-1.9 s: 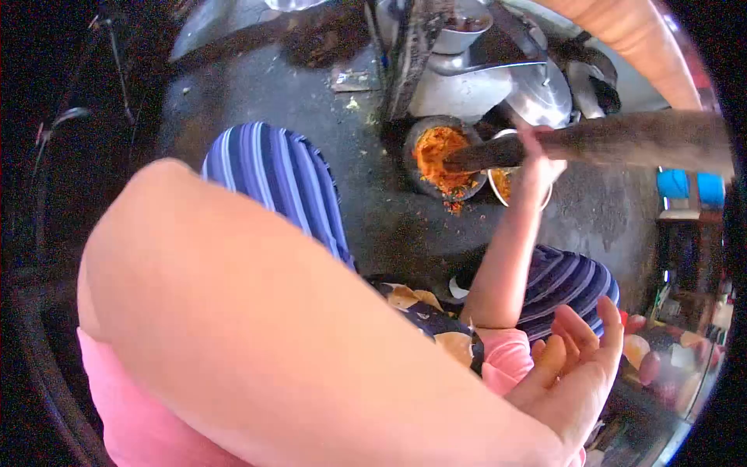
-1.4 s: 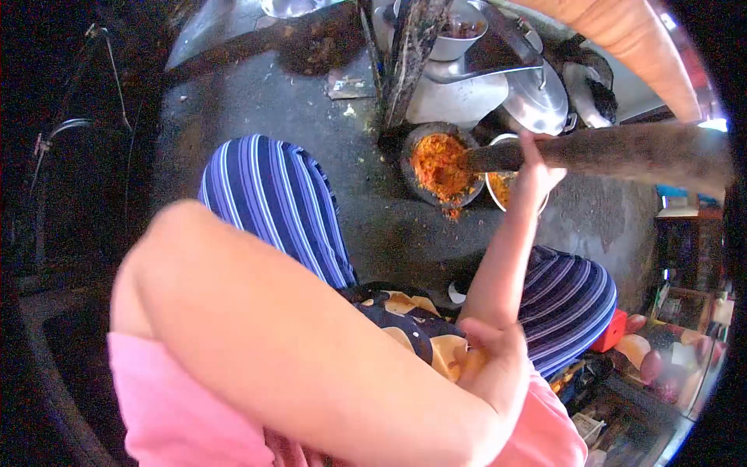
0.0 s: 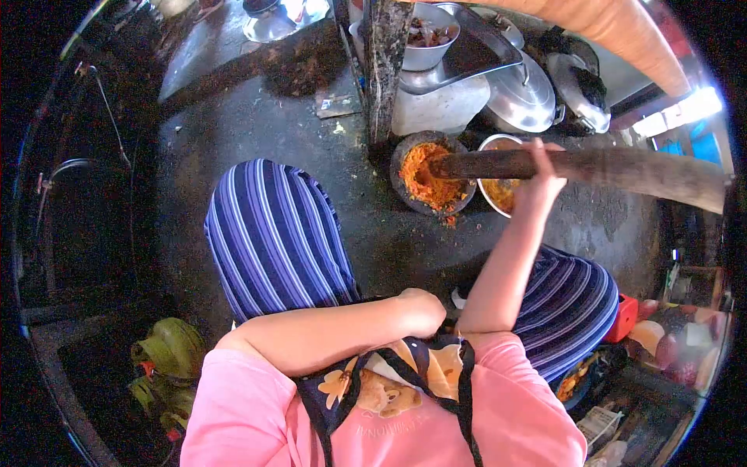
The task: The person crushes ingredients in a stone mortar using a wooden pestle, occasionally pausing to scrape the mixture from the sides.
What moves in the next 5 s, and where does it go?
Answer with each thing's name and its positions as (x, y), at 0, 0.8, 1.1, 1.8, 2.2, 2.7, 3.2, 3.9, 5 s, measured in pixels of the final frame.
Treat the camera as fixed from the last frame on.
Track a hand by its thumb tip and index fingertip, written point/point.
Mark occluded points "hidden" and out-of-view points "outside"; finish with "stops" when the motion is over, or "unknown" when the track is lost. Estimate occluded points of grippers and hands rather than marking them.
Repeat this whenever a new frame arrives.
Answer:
long wooden pestle: (578, 165) (532, 185) (584, 149) (532, 165) (518, 171) (519, 191) (527, 190) (578, 164) (598, 145)
right hand: (531, 143)/(534, 148) (475, 164)/(493, 160) (514, 137)/(525, 139) (460, 160)/(473, 160) (450, 163)/(461, 162) (451, 164)/(463, 161) (462, 161)/(473, 162) (519, 144)/(527, 146) (513, 134)/(526, 136)

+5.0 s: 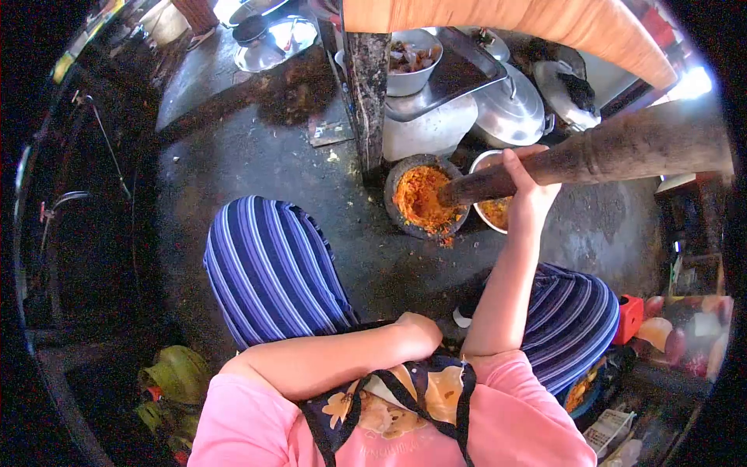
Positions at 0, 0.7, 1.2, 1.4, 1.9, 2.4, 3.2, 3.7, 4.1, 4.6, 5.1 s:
long wooden pestle: (584, 159) (514, 197) (514, 210) (559, 177) (561, 184) (565, 182) (524, 193) (517, 184) (559, 167) (541, 180) (544, 171)
left hand: (423, 348)/(423, 347) (420, 351)/(422, 348) (418, 352)/(423, 348) (417, 353)/(422, 349) (419, 351)/(421, 349) (421, 352)/(418, 350) (420, 351)/(420, 350) (420, 351)/(420, 350) (418, 350)/(416, 349) (421, 350)/(420, 347) (463, 382)/(488, 367)
right hand: (497, 157)/(512, 158) (446, 183)/(458, 180) (448, 186)/(457, 183) (479, 164)/(489, 165) (497, 165)/(507, 167) (502, 168)/(510, 171) (458, 184)/(475, 178) (451, 181)/(466, 179) (466, 169)/(480, 166) (462, 171)/(474, 171) (462, 174)/(476, 172)

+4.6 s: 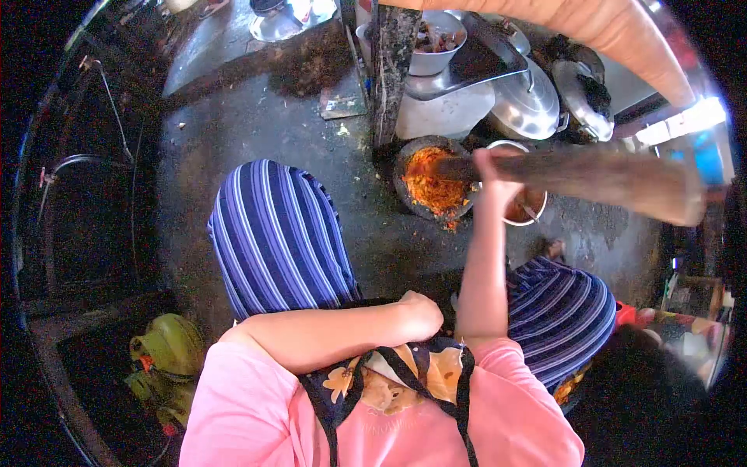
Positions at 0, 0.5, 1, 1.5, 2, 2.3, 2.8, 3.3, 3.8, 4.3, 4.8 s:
long wooden pestle: (558, 173) (561, 165) (557, 164) (565, 171) (549, 167) (579, 166) (582, 173) (576, 154) (558, 153) (556, 144) (544, 132)
left hand: (422, 331)/(421, 328) (474, 364)/(499, 350) (443, 432)/(476, 410) outside/(480, 461) outside (247, 283)/(263, 230) (293, 193)/(269, 178) (304, 182)/(286, 164) (296, 176)/(289, 166) (295, 178)/(290, 169) (308, 186)/(302, 173)
right hand: (481, 155)/(493, 156) (480, 157)/(494, 157) (489, 158)/(505, 152) (484, 154)/(499, 153) (471, 159)/(486, 156) (502, 153)/(515, 155) (507, 157)/(519, 160) (497, 161)/(507, 167) (488, 158)/(498, 165) (492, 158)/(506, 156) (482, 157)/(497, 151)

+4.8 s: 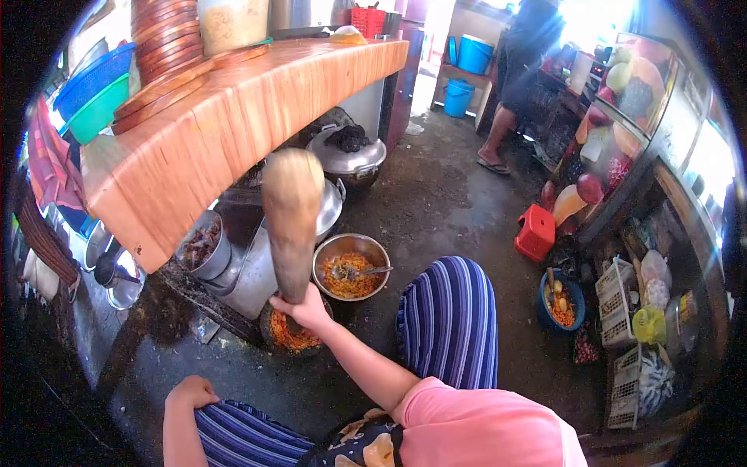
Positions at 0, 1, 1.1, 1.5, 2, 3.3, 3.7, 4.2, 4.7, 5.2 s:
long wooden pestle: (293, 245) (305, 239) (308, 223) (320, 230) (303, 230) (321, 280) (313, 252) (325, 275) (314, 275) (311, 276)
left hand: (218, 401)/(210, 396) (216, 405)/(209, 400) (214, 403)/(207, 399) (218, 399)/(210, 395) (219, 398)/(211, 394) (215, 395)/(209, 392) outside outside outside outside
right hand: (274, 302)/(282, 287) (277, 296)/(285, 283) (273, 291)/(280, 281) (276, 293)/(285, 291) (275, 295)/(285, 293) (286, 313)/(294, 307) (288, 296)/(296, 293) (285, 306)/(294, 288) (275, 316)/(282, 295) (280, 309)/(286, 293)

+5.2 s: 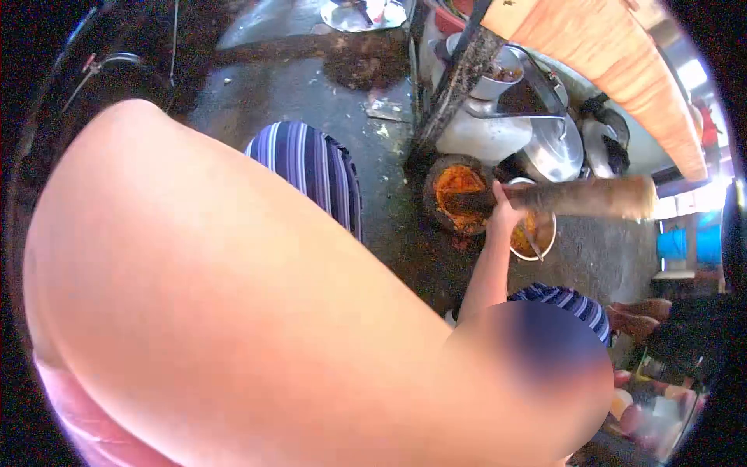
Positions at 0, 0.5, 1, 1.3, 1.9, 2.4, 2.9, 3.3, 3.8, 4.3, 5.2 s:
long wooden pestle: (546, 198) (556, 206) (548, 216) (607, 208) (575, 213) (563, 217) (561, 214) (605, 212) (601, 213) (601, 209) (610, 198)
left hand: (458, 368)/(496, 332) (378, 262)/(417, 212) (322, 140)/(308, 129) (319, 150)/(300, 144) (332, 148)/(307, 140) (329, 145)/(308, 142) (335, 144)/(312, 139) stops
right hand: (497, 179)/(513, 178) (507, 183)/(523, 185) (494, 184)/(517, 183) (557, 175)/(563, 181) (536, 186)/(549, 190) (528, 190)/(544, 194) (528, 191)/(542, 193) (558, 186)/(562, 191) (545, 189)/(555, 192) (543, 187)/(552, 190) (551, 173)/(563, 179)

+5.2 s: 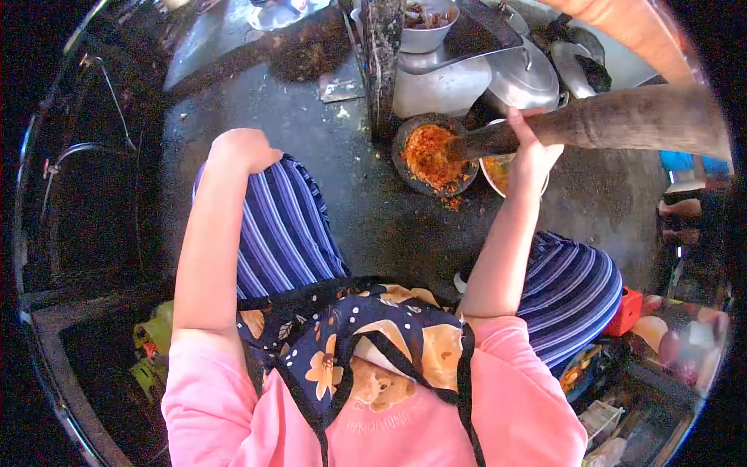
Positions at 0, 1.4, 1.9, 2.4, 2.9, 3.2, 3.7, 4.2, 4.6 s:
long wooden pestle: (584, 124) (556, 124) (569, 128) (577, 136) (589, 136) (540, 153) (536, 142) (533, 136) (528, 152)
left hand: (276, 155)/(257, 157) (458, 366)/(430, 337) (270, 261)/(294, 223) (242, 184)/(231, 157) (249, 155)/(234, 144) (252, 154)/(238, 142) (250, 153)/(236, 142) (258, 173)/(252, 150) (389, 437)/(441, 407)
right hand: (504, 111)/(521, 115) (493, 107)/(507, 107) (501, 115)/(514, 118) (520, 118)/(529, 119) (526, 118)/(535, 121) (480, 138)/(496, 137) (476, 132)/(493, 130) (462, 135)/(477, 135) (463, 137)/(488, 131)

